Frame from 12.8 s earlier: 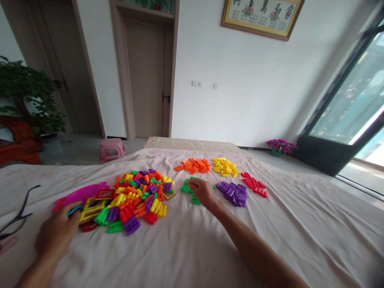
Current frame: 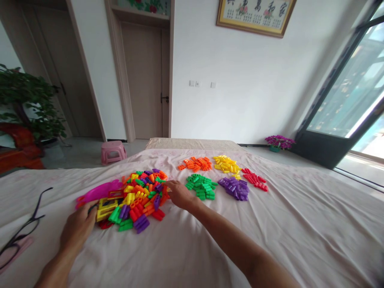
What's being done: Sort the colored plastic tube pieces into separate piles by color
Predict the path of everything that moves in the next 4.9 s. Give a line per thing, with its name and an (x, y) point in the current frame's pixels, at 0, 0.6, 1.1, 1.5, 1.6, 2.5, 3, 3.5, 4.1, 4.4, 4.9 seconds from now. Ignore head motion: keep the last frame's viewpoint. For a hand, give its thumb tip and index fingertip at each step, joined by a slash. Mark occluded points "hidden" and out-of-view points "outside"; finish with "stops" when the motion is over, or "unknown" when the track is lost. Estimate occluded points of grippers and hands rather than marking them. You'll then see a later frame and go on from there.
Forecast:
yellow square magnetic tile: hidden hidden hidden hidden hidden (178, 198) (178, 198) (177, 198) (185, 199) (172, 204) (171, 217)
blue square magnetic tile: (93, 208) (95, 209) (96, 209) (98, 210) (99, 210) (112, 214) stops
pink plastic tray: (101, 192) (101, 192) (101, 192) (105, 190) (105, 189) (129, 181) (126, 182) stops
yellow window frame piece: (107, 209) (107, 209) (110, 210) (114, 211) (113, 212) (127, 212) stops
orange tube piece: (166, 190) (174, 195) (175, 194) (175, 195) (175, 195) (179, 191) hidden hidden hidden hidden hidden
right hand: (170, 194)/(162, 185) (179, 197)/(177, 198) (176, 199)/(174, 193) (178, 197)/(176, 192) (177, 198)/(175, 193) (180, 194)/(179, 194) unknown

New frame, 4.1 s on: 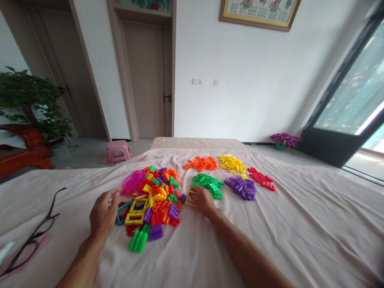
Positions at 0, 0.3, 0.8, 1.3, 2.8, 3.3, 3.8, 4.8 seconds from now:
yellow square magnetic tile: (192, 198) (180, 203) (179, 216) (133, 191) (119, 202) stops
purple tube piece: (173, 211) (173, 211) (173, 211) (173, 211) (173, 211) (187, 222) (220, 176) hidden
left hand: (118, 194)/(121, 190) (164, 201)/(165, 195) (171, 206)/(172, 201) (128, 188)/(128, 186) (115, 199)/(116, 198) stops
right hand: (192, 195)/(189, 196) (180, 199)/(177, 194) (177, 196)/(176, 193) (189, 204)/(181, 196) (224, 174)/(221, 170) (180, 228)/(176, 217) (214, 175)/(211, 173) (190, 194)/(187, 194)

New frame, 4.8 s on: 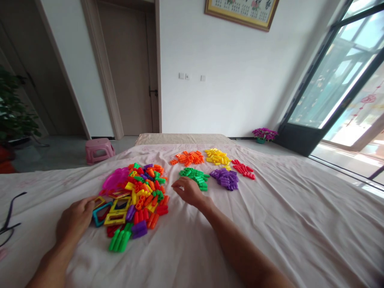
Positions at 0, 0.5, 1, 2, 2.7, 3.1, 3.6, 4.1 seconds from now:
orange tube piece: (164, 201) (165, 199) (193, 162) hidden hidden hidden hidden hidden
green tube piece: hidden hidden (163, 199) (163, 199) (163, 199) (162, 199) (164, 198) (195, 173)
right hand: (175, 187)/(173, 188) (166, 202)/(166, 195) (187, 172)/(189, 163) (168, 194)/(166, 194) (181, 175)/(182, 166) (165, 206)/(160, 195) (165, 204)/(160, 189) (193, 175)/(194, 167)

